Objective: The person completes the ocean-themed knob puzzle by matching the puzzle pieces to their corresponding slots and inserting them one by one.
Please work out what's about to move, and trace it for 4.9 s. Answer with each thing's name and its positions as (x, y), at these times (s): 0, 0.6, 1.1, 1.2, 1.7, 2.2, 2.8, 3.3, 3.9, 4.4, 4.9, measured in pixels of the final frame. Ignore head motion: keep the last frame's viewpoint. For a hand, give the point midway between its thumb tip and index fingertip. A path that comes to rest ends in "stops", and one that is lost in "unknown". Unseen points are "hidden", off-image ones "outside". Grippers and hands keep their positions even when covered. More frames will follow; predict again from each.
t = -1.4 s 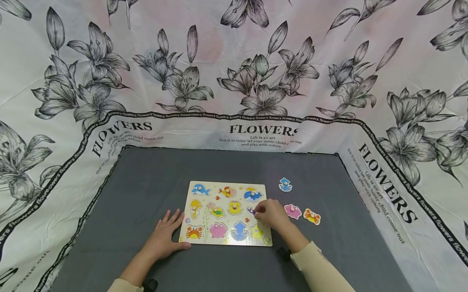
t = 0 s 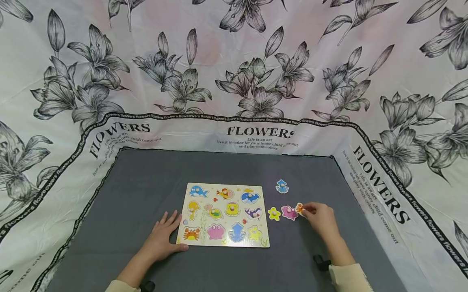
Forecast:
orange crab puzzle piece: (301, 209) (231, 209) (191, 231) stops
pink shell puzzle piece: (290, 213) (290, 213) (290, 213) (290, 213) (290, 213) (290, 213) (290, 213) (288, 212) (267, 211) (219, 231) (215, 231)
right hand: (304, 209) (234, 209) (198, 229) (196, 230) (193, 232) (194, 230) (276, 189) (290, 210) (269, 208) (222, 228) (217, 227)

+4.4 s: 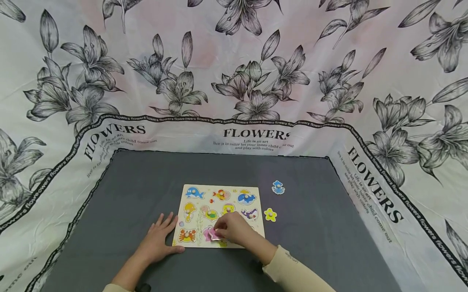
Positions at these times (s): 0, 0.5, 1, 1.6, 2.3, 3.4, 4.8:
blue squid puzzle piece: (278, 187) (278, 187) (277, 187) (275, 187) (235, 232) stops
right hand: (219, 230) (214, 228) (270, 183) (278, 185) (239, 227) (235, 230) unknown

